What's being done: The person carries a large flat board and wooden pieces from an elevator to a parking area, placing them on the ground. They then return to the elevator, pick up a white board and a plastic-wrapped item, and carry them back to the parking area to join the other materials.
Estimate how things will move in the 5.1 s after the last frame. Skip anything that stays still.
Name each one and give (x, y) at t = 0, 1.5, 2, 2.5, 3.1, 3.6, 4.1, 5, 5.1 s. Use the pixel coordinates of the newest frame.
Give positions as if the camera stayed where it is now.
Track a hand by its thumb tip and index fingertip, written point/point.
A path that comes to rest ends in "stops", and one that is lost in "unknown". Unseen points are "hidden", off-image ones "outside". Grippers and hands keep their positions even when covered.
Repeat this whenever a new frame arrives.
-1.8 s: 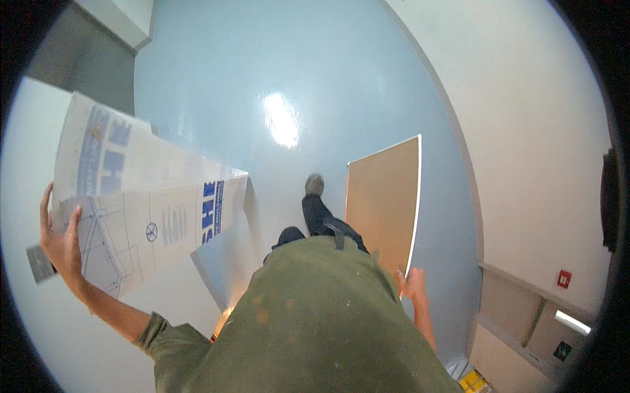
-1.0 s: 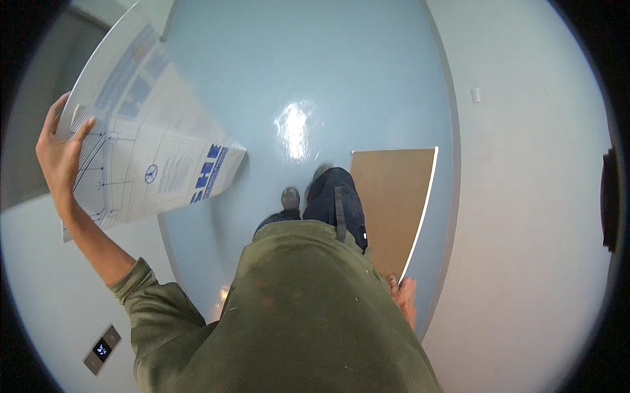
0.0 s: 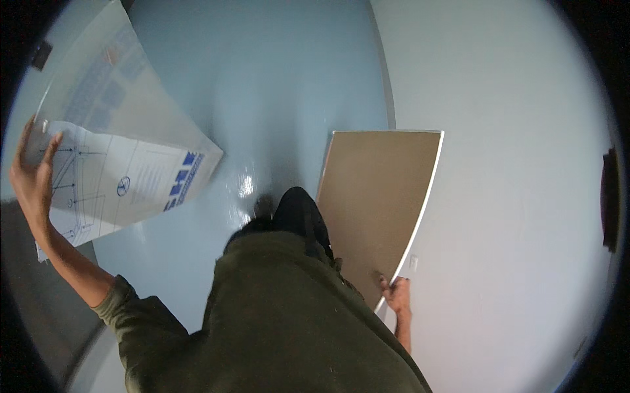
white printed plastic-wrapped sheet: (123, 142) (57, 112) hidden hidden hidden hidden hidden hidden hidden
large flat brown board: (376, 201) (357, 187) (374, 170) (415, 141) (432, 32) outside outside outside outside
right hand: (384, 283)/(390, 288) (376, 274)/(377, 271) (395, 268)/(404, 267) (463, 263)/(467, 256) (518, 220)/(518, 208) (467, 17)/(486, 38) outside outside outside

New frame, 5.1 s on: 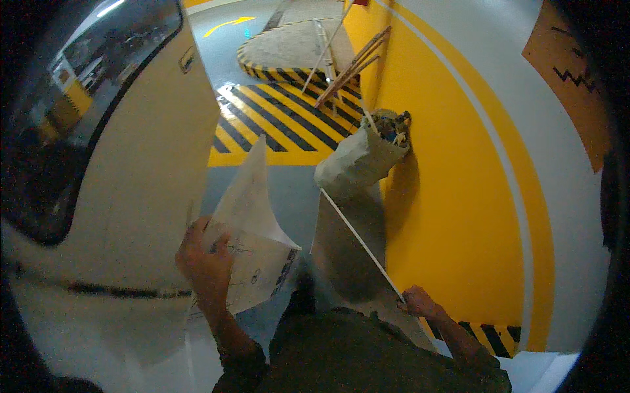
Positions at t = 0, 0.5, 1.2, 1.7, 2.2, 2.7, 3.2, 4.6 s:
white printed plastic-wrapped sheet: (252, 234) (265, 110) (281, 103) (281, 111) (297, 88) (334, 31) (308, 1) (371, 40)
large flat brown board: (356, 267) (368, 249) (401, 258) (413, 240) (414, 235) (414, 232) (396, 240) (396, 240)
left hand: (225, 237)/(210, 221) (219, 143)/(209, 129) (222, 116)/(213, 104) (218, 107)/(206, 96) (234, 91)/(218, 82) (266, 27)/(255, 20) (263, 1)/outside (382, 40)/(388, 38)
right hand: (398, 308)/(407, 303) (395, 289)/(401, 289) (426, 285)/(431, 291) (441, 255)/(448, 260) (448, 249)/(454, 252) (453, 241)/(462, 246) (419, 194)/(431, 196) (348, 124)/(355, 130)

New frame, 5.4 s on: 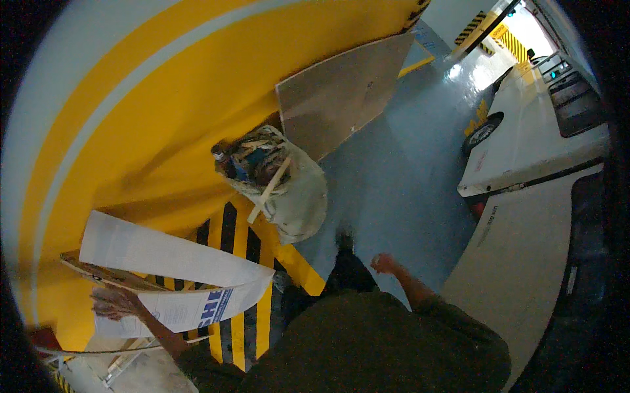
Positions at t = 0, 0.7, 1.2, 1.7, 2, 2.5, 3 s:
white printed plastic-wrapped sheet: (192, 280) (243, 332) outside (203, 337) (223, 302) (248, 285) hidden
left hand: (111, 277)/(93, 289) outside outside (230, 302)/(216, 300) (250, 295)/(235, 291) (325, 244)/(317, 240) (380, 142)/(374, 150)
right hand: (369, 268)/(371, 266) (412, 222)/(409, 227) (351, 240)/(349, 234) (376, 255)/(377, 251) (403, 256)/(403, 253) (420, 249)/(420, 251) (449, 169)/(449, 171)

